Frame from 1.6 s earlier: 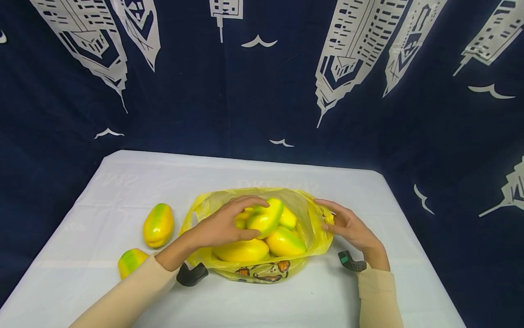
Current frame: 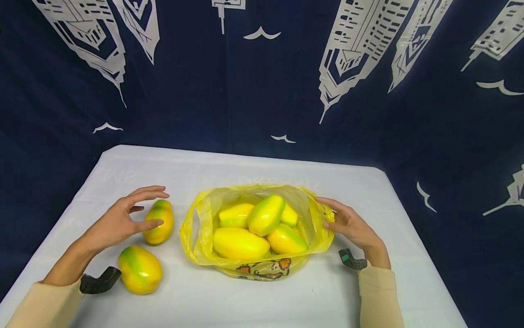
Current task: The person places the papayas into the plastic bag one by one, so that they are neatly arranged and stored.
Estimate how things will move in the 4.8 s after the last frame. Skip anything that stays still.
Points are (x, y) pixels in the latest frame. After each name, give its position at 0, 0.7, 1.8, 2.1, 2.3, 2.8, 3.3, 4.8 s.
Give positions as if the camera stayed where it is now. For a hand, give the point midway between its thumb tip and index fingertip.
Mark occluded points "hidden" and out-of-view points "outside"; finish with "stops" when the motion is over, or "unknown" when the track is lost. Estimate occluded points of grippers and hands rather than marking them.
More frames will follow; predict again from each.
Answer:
yellow-green papaya: (159, 222) (159, 222) (159, 224) (158, 222) (158, 216) (161, 208) (165, 200) (212, 208)
left hand: (173, 210) (172, 212) (175, 214) (173, 211) (172, 207) (176, 201) (180, 192) (227, 210)

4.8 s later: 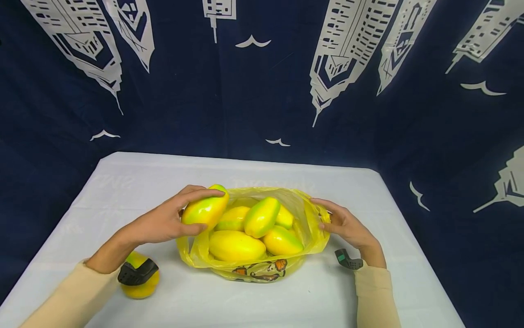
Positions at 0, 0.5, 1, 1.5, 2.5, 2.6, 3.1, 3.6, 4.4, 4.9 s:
yellow-green papaya: (206, 209) (223, 217) (232, 215) (234, 212) (236, 209) (238, 208) stops
left hand: (221, 211) (237, 218) (245, 214) (248, 209) (249, 206) (251, 205) (254, 205) (254, 204) (254, 208) (254, 210)

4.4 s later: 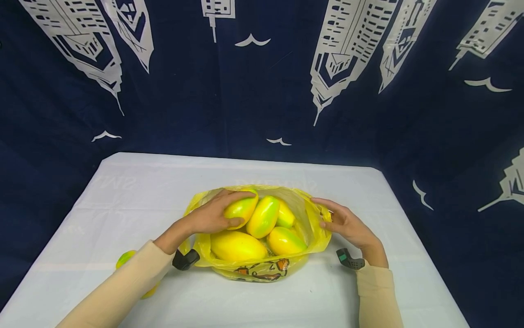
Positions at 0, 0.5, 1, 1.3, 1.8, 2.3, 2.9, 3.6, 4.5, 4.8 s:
yellow-green papaya: (128, 261) (128, 261) (128, 261) (128, 261) (128, 261) (128, 261) (128, 261) (128, 261) (139, 274) (140, 274)
left hand: (255, 208) (255, 210) (254, 212) (253, 212) (248, 212) (232, 214) (177, 229) (138, 251) (147, 262) (147, 264)

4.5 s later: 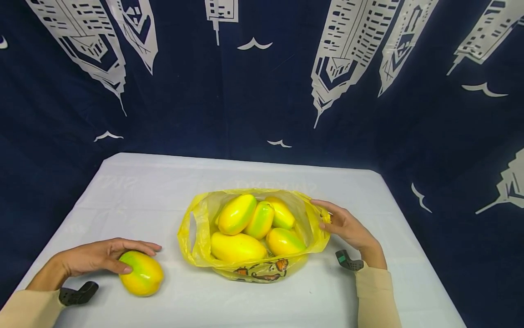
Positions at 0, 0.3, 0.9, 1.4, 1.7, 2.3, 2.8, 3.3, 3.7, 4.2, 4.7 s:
yellow-green papaya: (141, 272) (142, 273) (138, 262) (149, 240) (170, 223) (222, 214) (250, 218) (262, 217) (269, 224) stops
left hand: (148, 261) (148, 263) (146, 251) (157, 227) (179, 213) (234, 207) (265, 211) (277, 214) (287, 226) stops

